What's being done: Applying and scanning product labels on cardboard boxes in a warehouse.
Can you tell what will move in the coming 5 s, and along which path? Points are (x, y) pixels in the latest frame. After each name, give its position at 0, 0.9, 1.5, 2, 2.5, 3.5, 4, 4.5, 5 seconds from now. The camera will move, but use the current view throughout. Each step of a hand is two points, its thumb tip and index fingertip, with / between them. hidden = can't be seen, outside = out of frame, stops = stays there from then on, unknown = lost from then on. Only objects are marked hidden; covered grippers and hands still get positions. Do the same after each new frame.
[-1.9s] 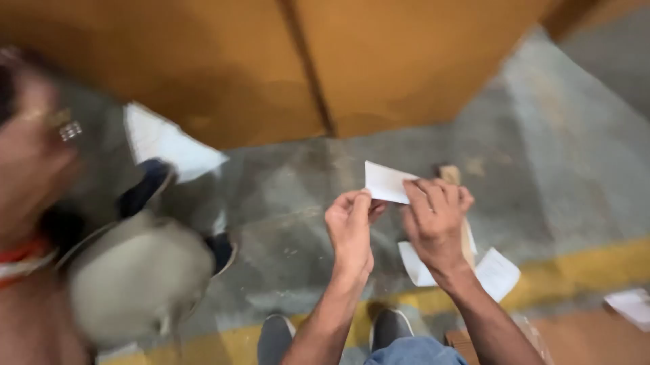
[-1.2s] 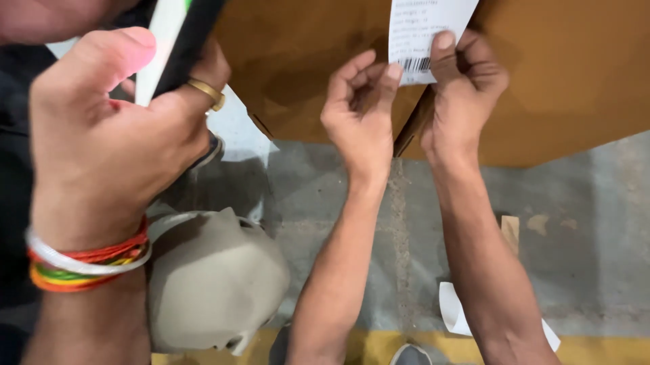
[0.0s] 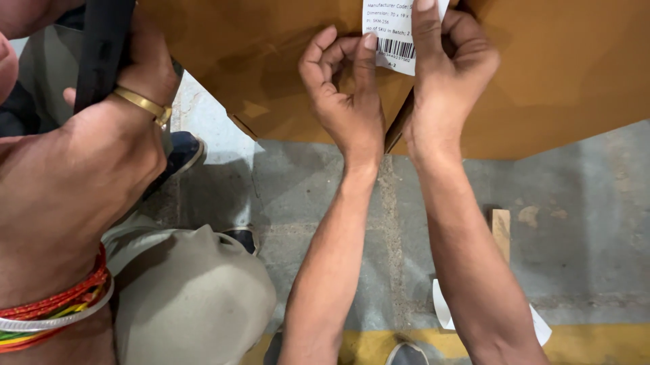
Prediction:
white barcode product label: (398, 25) (405, 19) (384, 19) (439, 7) stops
flat wooden stick: (501, 238) (501, 238) (501, 238) (501, 238) (497, 285) (549, 288) (556, 282) stops
left hand: (370, 44)/(332, 31) (369, 48)/(332, 39) (355, 82)/(315, 76) (393, 200)/(391, 189) (491, 312)/(509, 300) (458, 304)/(474, 296) (454, 304)/(475, 297) (461, 302)/(481, 293) (461, 302)/(475, 290)
right hand: (430, 4)/(414, 28) (410, 19)/(414, 63) (396, 22)/(398, 23) (431, 239)/(432, 223) (515, 308)/(519, 301) (495, 294)/(520, 282) (493, 285)/(498, 285) (507, 292)/(506, 280) (503, 287)/(507, 291)

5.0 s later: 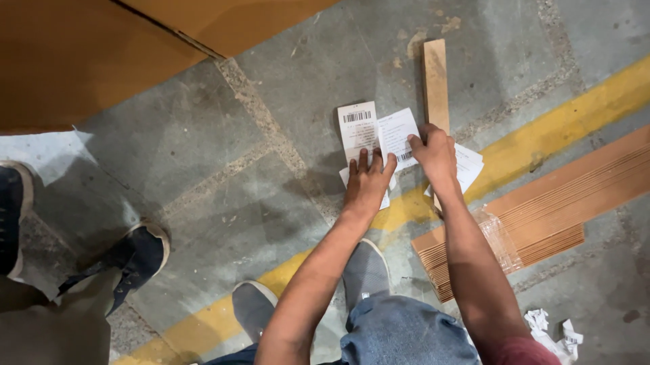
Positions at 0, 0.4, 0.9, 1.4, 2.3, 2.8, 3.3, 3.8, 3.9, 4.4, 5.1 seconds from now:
white barcode product label: (399, 138) (428, 125) (453, 140) (407, 175) (406, 156) (455, 174) (490, 160) (456, 155) (456, 154) (455, 156) (451, 157)
left hand: (380, 172)/(389, 154) (379, 172)/(414, 146) (387, 167)/(394, 144) (406, 189)/(397, 161) (397, 176)/(362, 126) (439, 171)/(435, 158) (450, 177)/(454, 162) (454, 184)/(464, 172) (456, 184)/(464, 173) (459, 188)/(469, 177) (460, 204)/(459, 187)
right hand: (412, 136)/(420, 135) (437, 131)/(442, 129) (466, 144)/(469, 143) (420, 161)/(434, 132) (448, 159)/(451, 143) (459, 169)/(500, 121) (474, 189)/(497, 171) (473, 192)/(484, 173) (471, 192)/(482, 173) (475, 194)/(483, 172) (465, 201)/(470, 186)

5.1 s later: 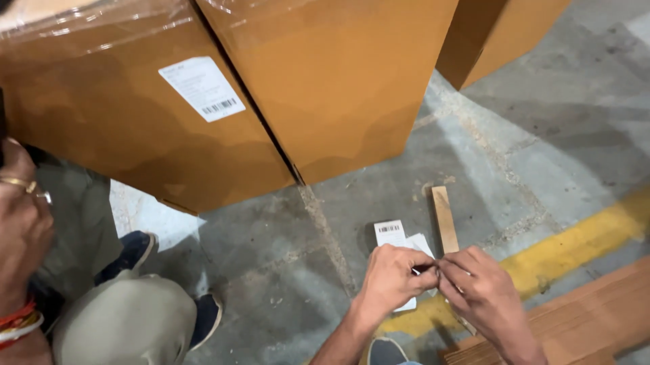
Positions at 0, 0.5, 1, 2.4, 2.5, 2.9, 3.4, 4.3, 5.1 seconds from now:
white barcode product label: (428, 245) (428, 247) (426, 254) (422, 246) (433, 271) (419, 244) stops
left hand: (435, 270)/(435, 262) (435, 263)/(435, 256) (432, 269)/(433, 262) (429, 263)/(431, 260) (429, 265)/(431, 261) (427, 266)/(429, 261) (434, 270)/(434, 263) (431, 274)/(423, 271) (432, 271)/(430, 264)

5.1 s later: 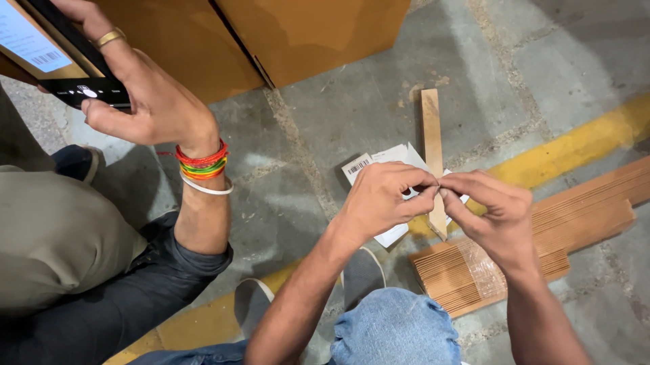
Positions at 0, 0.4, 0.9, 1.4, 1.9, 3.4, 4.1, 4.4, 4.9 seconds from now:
white barcode product label: (422, 165) (418, 163) (417, 169) (425, 168) (423, 169) (423, 177) (422, 172) (395, 169) (377, 176)
white label backing paper: hidden hidden hidden hidden hidden hidden (398, 192) (337, 176) (359, 147)
left hand: (434, 193)/(433, 185) (427, 198)/(421, 195) (428, 198)/(424, 193) (427, 194)/(428, 184) (429, 190)/(429, 186) (424, 196)/(425, 190) (384, 179)/(386, 177) (309, 186)/(310, 184) (365, 211)/(346, 165)
right hand: (444, 192)/(442, 179) (436, 197)/(436, 182) (436, 190)/(439, 182) (439, 191)/(441, 183) (437, 190)/(442, 184) (429, 199)/(438, 196) (465, 183)/(462, 175) (443, 176)/(440, 170) (406, 177)/(403, 173)

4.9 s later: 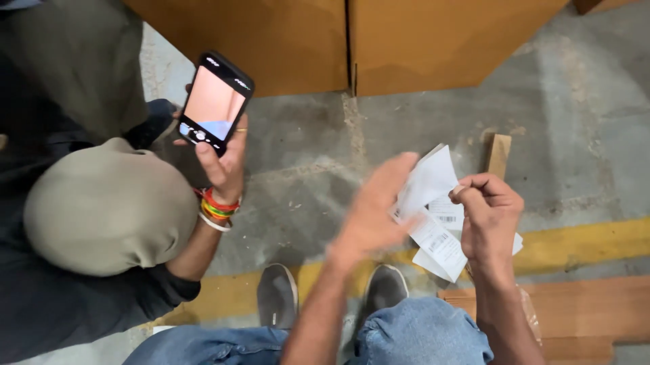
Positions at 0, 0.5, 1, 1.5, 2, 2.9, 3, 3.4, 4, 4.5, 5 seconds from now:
white barcode product label: (432, 180) (429, 142) outside outside outside outside outside outside outside outside outside
white label backing paper: (408, 153) (437, 128) stops
left hand: (413, 208)/(410, 159) (414, 122)/(437, 111) outside outside outside outside outside outside outside outside (373, 14)/outside
right hand: (461, 190)/(460, 185) (441, 170)/(441, 151) (407, 37)/(415, 7) outside outside outside outside outside outside outside/(428, 0) (369, 151)/(386, 160)

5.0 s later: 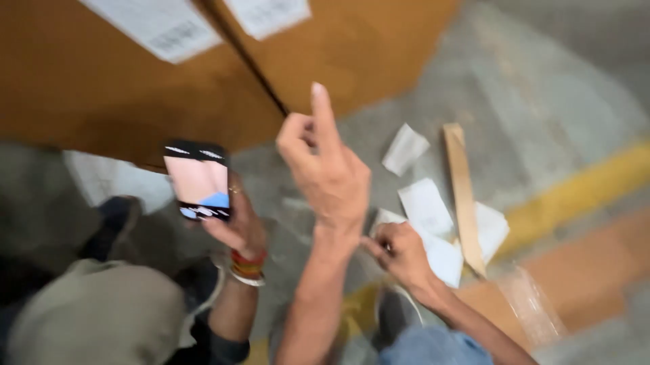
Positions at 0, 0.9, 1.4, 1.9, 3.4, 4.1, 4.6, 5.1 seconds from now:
white label backing paper: (405, 149) (405, 149) hidden hidden hidden hidden (227, 126) hidden
right hand: (363, 242)/(383, 246) (576, 279)/(575, 276) (555, 326)/(603, 307) outside/(586, 362) (450, 201)/(453, 185) (441, 211)/(444, 196) (439, 270)/(437, 251) (431, 274)/(431, 258)

